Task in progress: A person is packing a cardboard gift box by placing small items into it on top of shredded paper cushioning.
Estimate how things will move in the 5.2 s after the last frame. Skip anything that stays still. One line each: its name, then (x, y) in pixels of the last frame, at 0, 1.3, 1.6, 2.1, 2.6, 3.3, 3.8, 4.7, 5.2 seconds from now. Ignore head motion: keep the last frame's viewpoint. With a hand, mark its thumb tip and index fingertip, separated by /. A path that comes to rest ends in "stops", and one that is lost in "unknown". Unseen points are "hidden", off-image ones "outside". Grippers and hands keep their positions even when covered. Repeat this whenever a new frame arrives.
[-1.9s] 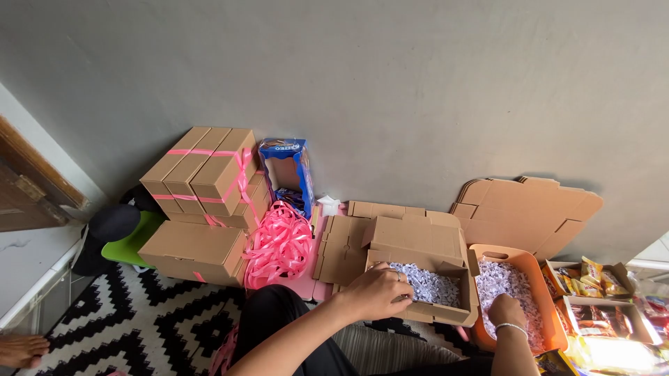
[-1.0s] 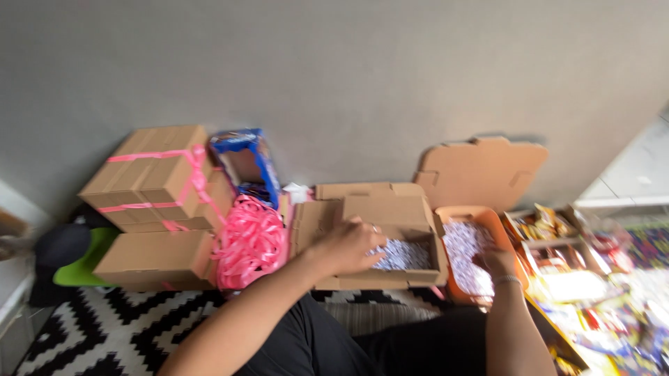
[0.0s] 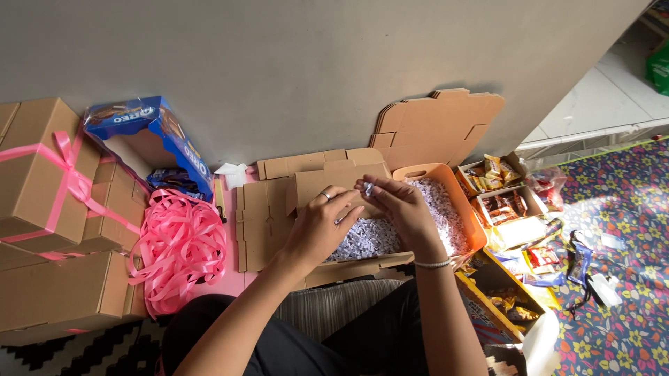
small clump of shredded paper: (368, 189) (338, 211) (340, 210) (341, 209) (340, 210) (340, 210) (339, 210) (341, 209) (338, 215)
left hand: (357, 207)/(359, 194) (336, 211)/(338, 206) (338, 213)/(339, 206) (329, 207)/(334, 208) (335, 214)/(338, 216) (333, 219)/(338, 206) (336, 216)/(340, 217) (338, 217)/(341, 220) (335, 217)/(335, 214)
right hand: (375, 191)/(368, 176) (342, 213)/(339, 208) (342, 212)/(338, 212) (351, 207)/(345, 211) (346, 212)/(342, 215) (349, 212)/(342, 210) (343, 212)/(344, 207) (345, 208)/(337, 201) (357, 200)/(345, 193)

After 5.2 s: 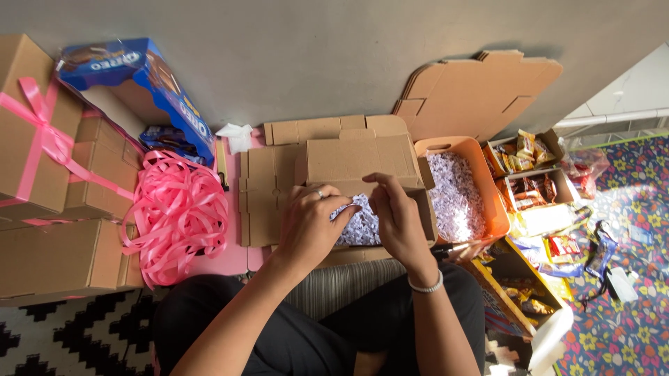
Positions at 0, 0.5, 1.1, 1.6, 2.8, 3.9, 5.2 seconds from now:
small clump of shredded paper: (353, 205) (368, 195) (358, 195) (353, 199) hidden hidden hidden
left hand: (351, 207)/(351, 203) (369, 211)/(367, 207) (356, 201)/(360, 197) (350, 202)/(353, 200) (364, 236)/(364, 222) (358, 225)/(362, 221) (367, 210)/(371, 199)
right hand: (379, 191)/(365, 180) (392, 178)/(362, 171) (369, 194)/(360, 173) (359, 203)/(354, 198) (385, 226)/(382, 221) (459, 202)/(463, 199) (394, 195)/(396, 185)

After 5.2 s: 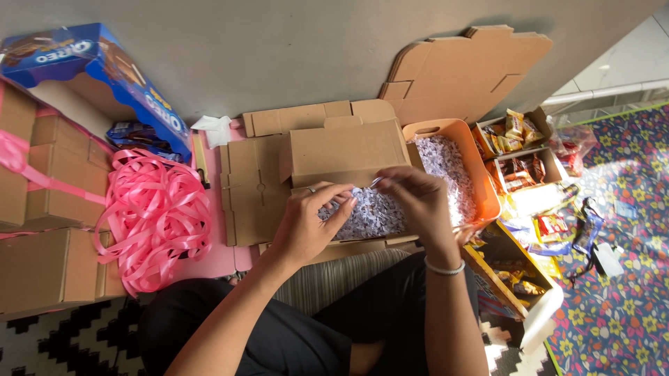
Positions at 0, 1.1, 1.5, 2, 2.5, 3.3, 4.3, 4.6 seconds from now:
small clump of shredded paper: (373, 184) (345, 194) (341, 193) (337, 195) (343, 192) (347, 194) (350, 194) hidden
left hand: (351, 200)/(354, 189) (342, 202)/(344, 195) (340, 200)/(344, 203) (331, 192)/(336, 196) (340, 201)/(343, 202) (340, 207)/(338, 200) (344, 216)/(347, 213) (345, 209)/(349, 198)
right hand: (379, 183)/(380, 173) (348, 196)/(350, 189) (345, 200)/(347, 194) (339, 205)/(343, 198) (346, 199)/(350, 192) (354, 197)/(355, 189) (378, 198)/(362, 190) (367, 211)/(365, 197)

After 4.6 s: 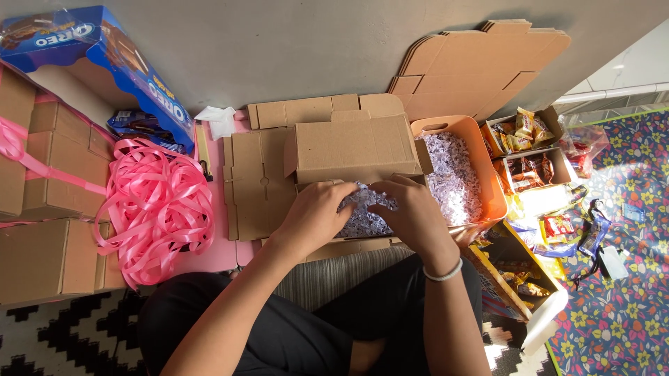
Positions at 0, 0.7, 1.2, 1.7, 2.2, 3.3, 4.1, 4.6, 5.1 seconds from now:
small clump of shredded paper: hidden hidden hidden hidden (456, 179) (456, 159) (369, 187) (358, 186) (347, 191)
left hand: (352, 205)/(356, 194) (344, 200)/(346, 191) (344, 207)/(348, 199) (345, 210)/(349, 205) (344, 209)/(348, 204) (352, 202)/(357, 197) (342, 192)/(350, 195) (349, 194)/(355, 182) (342, 190)/(347, 192)
right hand: (374, 208)/(372, 193) (447, 198)/(456, 187) (450, 187)/(450, 185) (434, 200)/(434, 200) (448, 182)/(458, 173) (462, 161)/(461, 153) (368, 187)/(368, 174) (363, 184)/(361, 178) (350, 195)/(348, 189)

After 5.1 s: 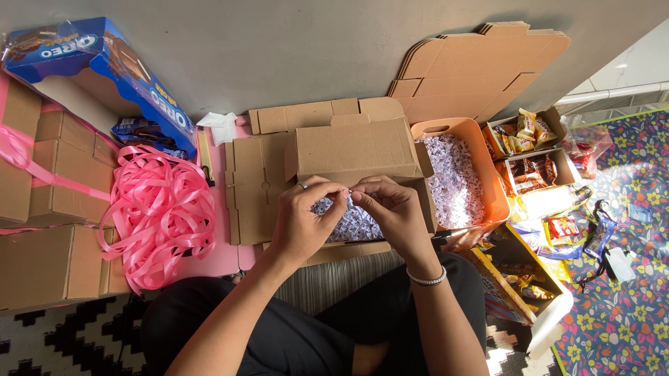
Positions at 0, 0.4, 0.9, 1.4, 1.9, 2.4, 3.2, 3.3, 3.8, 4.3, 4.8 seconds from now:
left hand: (344, 192)/(349, 194) (334, 188)/(338, 193) (344, 196)/(349, 194) (334, 188)/(337, 192) (331, 187)/(340, 191) (346, 197)/(356, 193) (338, 197)/(344, 184) (346, 199)/(349, 189) (348, 197)/(352, 201) (342, 205)/(342, 207) (348, 196)/(351, 199)
right hand: (352, 197)/(350, 191) (362, 193)/(362, 191) (352, 206)/(352, 200) (364, 197)/(364, 194) (354, 199)/(354, 200) (353, 202)/(353, 200) (361, 199)/(354, 195) (358, 201)/(351, 191) (356, 199)/(356, 192) (365, 195)/(365, 186) (353, 198)/(354, 190)

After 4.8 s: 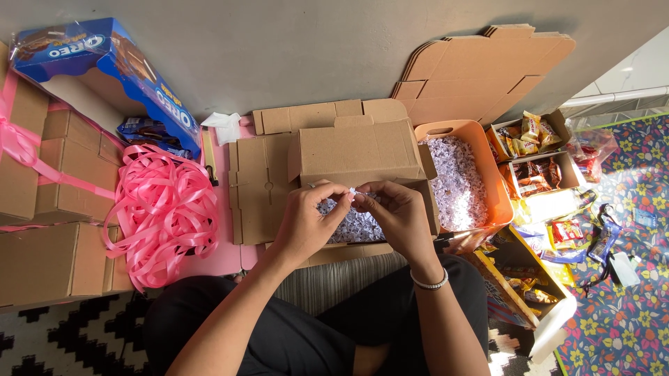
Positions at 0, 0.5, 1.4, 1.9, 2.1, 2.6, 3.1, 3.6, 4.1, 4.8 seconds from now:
left hand: (350, 197)/(354, 199) (342, 196)/(344, 198) (352, 198)/(356, 204) (358, 201)/(358, 188) (349, 197)/(357, 194) (346, 194)/(348, 194) (344, 197)/(345, 199) (448, 173)/(454, 169) (471, 173)/(476, 164) (353, 193)/(363, 181)
right hand: (355, 199)/(357, 191) (367, 192)/(365, 189) (359, 198)/(353, 198) (367, 193)/(361, 189) (362, 194)/(358, 190) (366, 191)/(358, 197) (362, 190)/(356, 200) (388, 198)/(381, 210) (391, 198)/(386, 200) (365, 188)/(361, 180)

